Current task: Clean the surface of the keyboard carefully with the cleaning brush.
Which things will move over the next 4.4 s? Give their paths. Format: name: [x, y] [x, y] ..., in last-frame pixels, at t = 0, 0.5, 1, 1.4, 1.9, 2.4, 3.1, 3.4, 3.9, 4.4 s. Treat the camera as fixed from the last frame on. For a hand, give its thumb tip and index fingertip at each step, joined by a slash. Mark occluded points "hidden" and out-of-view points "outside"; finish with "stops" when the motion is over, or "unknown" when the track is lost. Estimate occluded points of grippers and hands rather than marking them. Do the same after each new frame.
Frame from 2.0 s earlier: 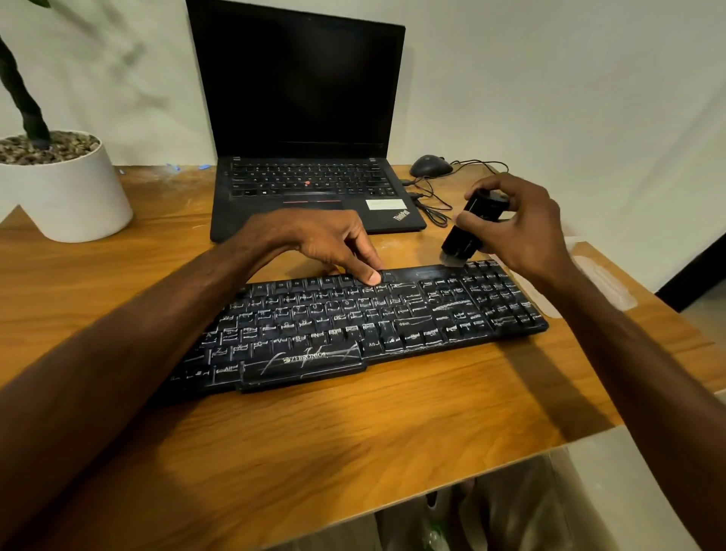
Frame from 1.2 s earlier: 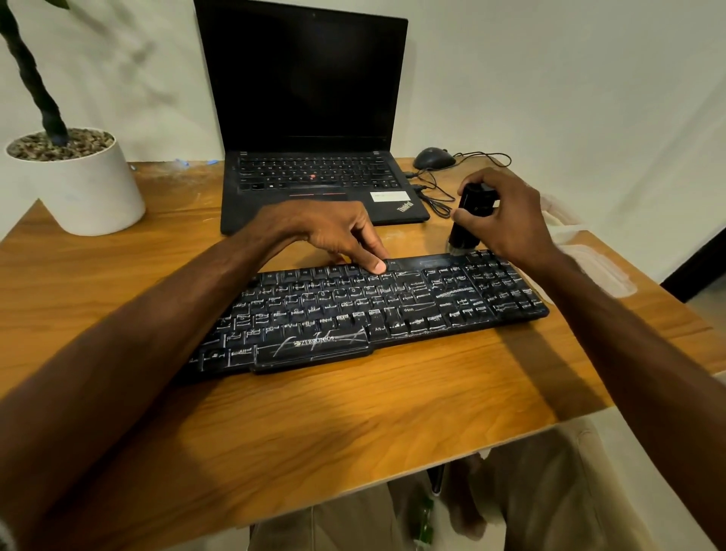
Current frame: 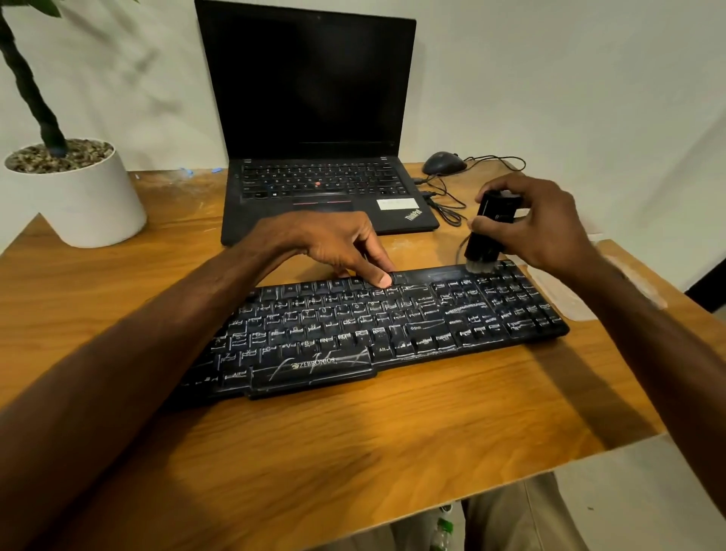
black cleaning brush: [491, 228] [505, 216] [500, 227] [508, 222] [506, 227] [515, 229] [515, 222] [500, 218] [513, 226] [480, 230]
right hand: [470, 219]/[480, 198] [487, 207]/[499, 187] [483, 218]/[492, 197] [489, 214]/[503, 194] [487, 218]/[496, 197] [497, 217]/[510, 196] [496, 210]/[509, 191] [482, 209]/[495, 187] [494, 213]/[504, 194] [463, 222]/[473, 200]

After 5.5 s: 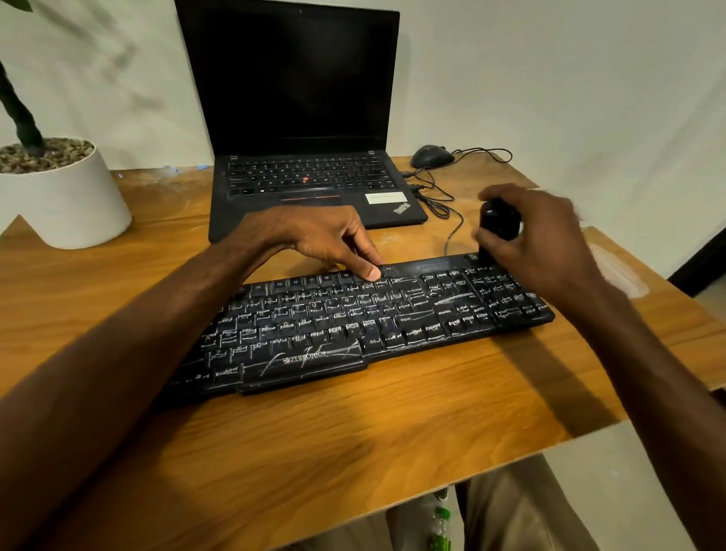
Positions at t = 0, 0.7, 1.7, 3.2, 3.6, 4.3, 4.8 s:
black cleaning brush: [498, 227] [514, 224] [511, 222] [461, 235] [441, 239] [391, 245] [405, 243]
left hand: [374, 276]/[380, 272] [368, 271]/[376, 267] [372, 270]/[380, 267] [373, 272]/[379, 269] [373, 275]/[380, 273] [360, 271]/[361, 270] [184, 414]/[228, 278]
right hand: [475, 232]/[480, 195] [489, 228]/[498, 191] [493, 213]/[509, 187] [436, 231]/[450, 200] [417, 233]/[433, 203] [366, 251]/[376, 215] [388, 241]/[400, 199]

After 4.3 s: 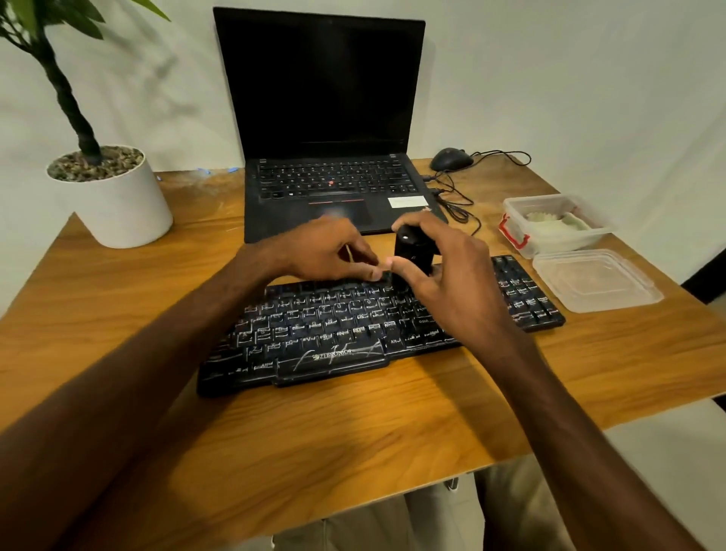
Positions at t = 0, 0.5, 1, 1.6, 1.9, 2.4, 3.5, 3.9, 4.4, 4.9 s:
black cleaning brush: [412, 253] [424, 251] [378, 256] [385, 251] [336, 267] [323, 268] [272, 255] [238, 272] [224, 273] [218, 271]
left hand: [380, 275]/[381, 273] [224, 404]/[259, 280] [233, 401]/[255, 274] [235, 399]/[255, 274] [237, 399]/[256, 274] [240, 398]/[256, 275] [239, 396]/[245, 259] [239, 395]/[242, 255] [243, 385]/[223, 239] [245, 378]/[195, 222]
right hand: [388, 258]/[398, 224] [409, 249]/[421, 210] [360, 257]/[371, 219] [367, 246]/[383, 213] [312, 270]/[327, 231] [298, 275]/[312, 234] [248, 252]/[270, 223] [205, 281]/[225, 241] [192, 282]/[208, 234] [188, 277]/[207, 239]

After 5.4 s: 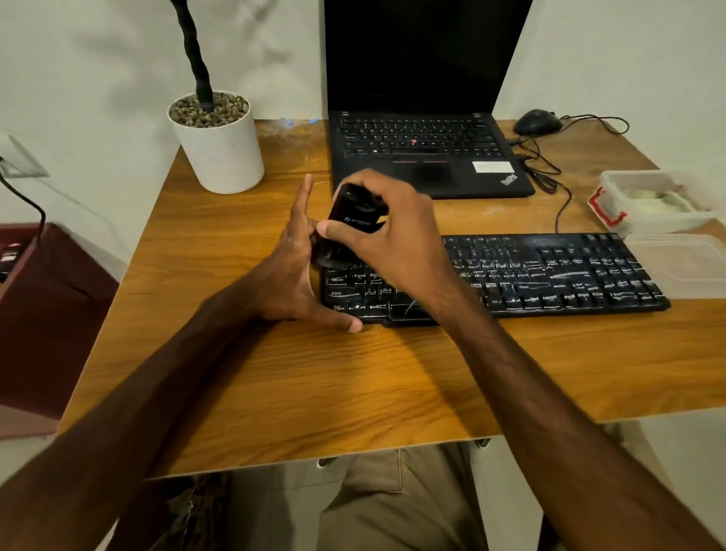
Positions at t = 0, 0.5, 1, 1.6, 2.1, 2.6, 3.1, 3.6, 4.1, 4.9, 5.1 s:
black cleaning brush: [348, 224] [488, 217] [552, 218] [360, 221] [361, 224] [383, 221] [384, 229] [404, 231] [427, 234] [343, 240] [383, 240]
left hand: [362, 321]/[310, 173] [363, 323]/[322, 178] [359, 326]/[330, 185] [349, 330]/[330, 184] [342, 331]/[318, 180] [337, 335]/[320, 182] [341, 334]/[327, 181] [343, 336]/[331, 185] [344, 336]/[334, 186] [350, 335]/[339, 204] [346, 336]/[334, 187]
right hand: [323, 221]/[341, 196] [463, 215]/[481, 184] [533, 212]/[559, 189] [352, 219]/[362, 194] [341, 229]/[342, 204] [363, 226]/[364, 198] [368, 235]/[370, 201] [391, 233]/[390, 202] [418, 238]/[414, 206] [324, 248]/[339, 208] [365, 242]/[382, 211]

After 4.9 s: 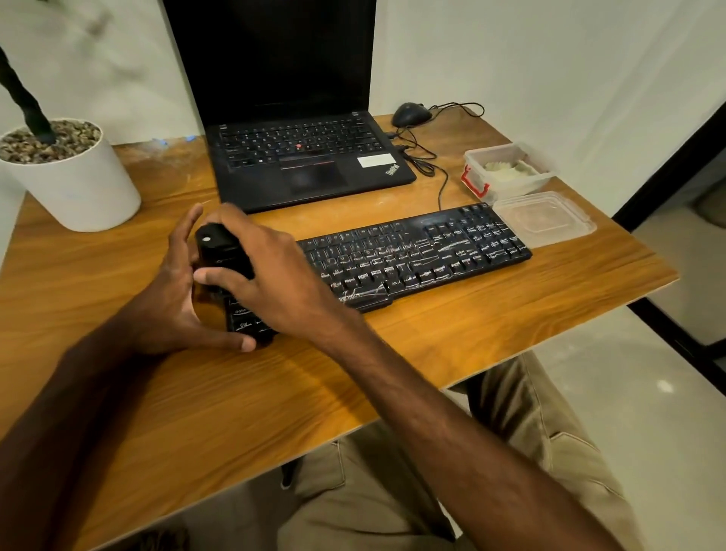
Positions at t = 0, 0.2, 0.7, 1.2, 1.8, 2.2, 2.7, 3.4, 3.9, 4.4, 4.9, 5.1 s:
black cleaning brush: [222, 256] [267, 248] [354, 226] [360, 227] [389, 229] [395, 226] [324, 234] [414, 207] [405, 219] [425, 213] [455, 197] [466, 181]
left hand: [252, 347]/[221, 220] [248, 349]/[209, 204] [247, 350]/[212, 206] [248, 348]/[215, 208] [243, 350]/[245, 244] [284, 236]/[298, 238] [274, 219]/[292, 238] [297, 230]/[298, 242] [386, 312]/[365, 221] stops
right hand: [203, 268]/[211, 225] [247, 254]/[260, 220] [335, 227]/[347, 198] [347, 230]/[357, 203] [372, 233]/[382, 205] [379, 228]/[384, 199] [310, 242]/[306, 210] [405, 206]/[404, 175] [383, 220]/[400, 175] [405, 218]/[415, 174] [438, 200]/[449, 154] [455, 181]/[478, 144]

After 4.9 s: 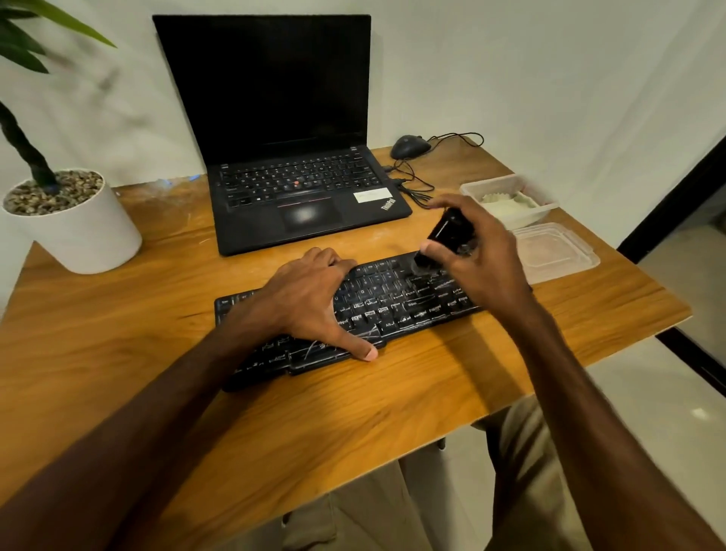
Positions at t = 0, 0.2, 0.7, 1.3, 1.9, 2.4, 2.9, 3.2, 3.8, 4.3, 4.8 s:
black cleaning brush: [444, 239] [454, 223] [429, 246] [453, 240] [473, 227] [457, 241] [488, 224] [506, 222] [521, 220] [521, 219] [511, 235]
left hand: [373, 356]/[358, 256] [374, 356]/[358, 257] [373, 356]/[356, 257] [373, 357]/[355, 258] [399, 354]/[360, 249] [421, 343]/[395, 250] [423, 342]/[391, 256] stops
right hand: [426, 242]/[436, 197] [442, 224]/[466, 186] [406, 254]/[429, 220] [430, 247]/[456, 216] [458, 227]/[479, 202] [442, 246]/[460, 217] [466, 236]/[491, 201] [481, 230]/[510, 198] [497, 234]/[526, 196] [499, 227]/[523, 197] [490, 244]/[515, 211]

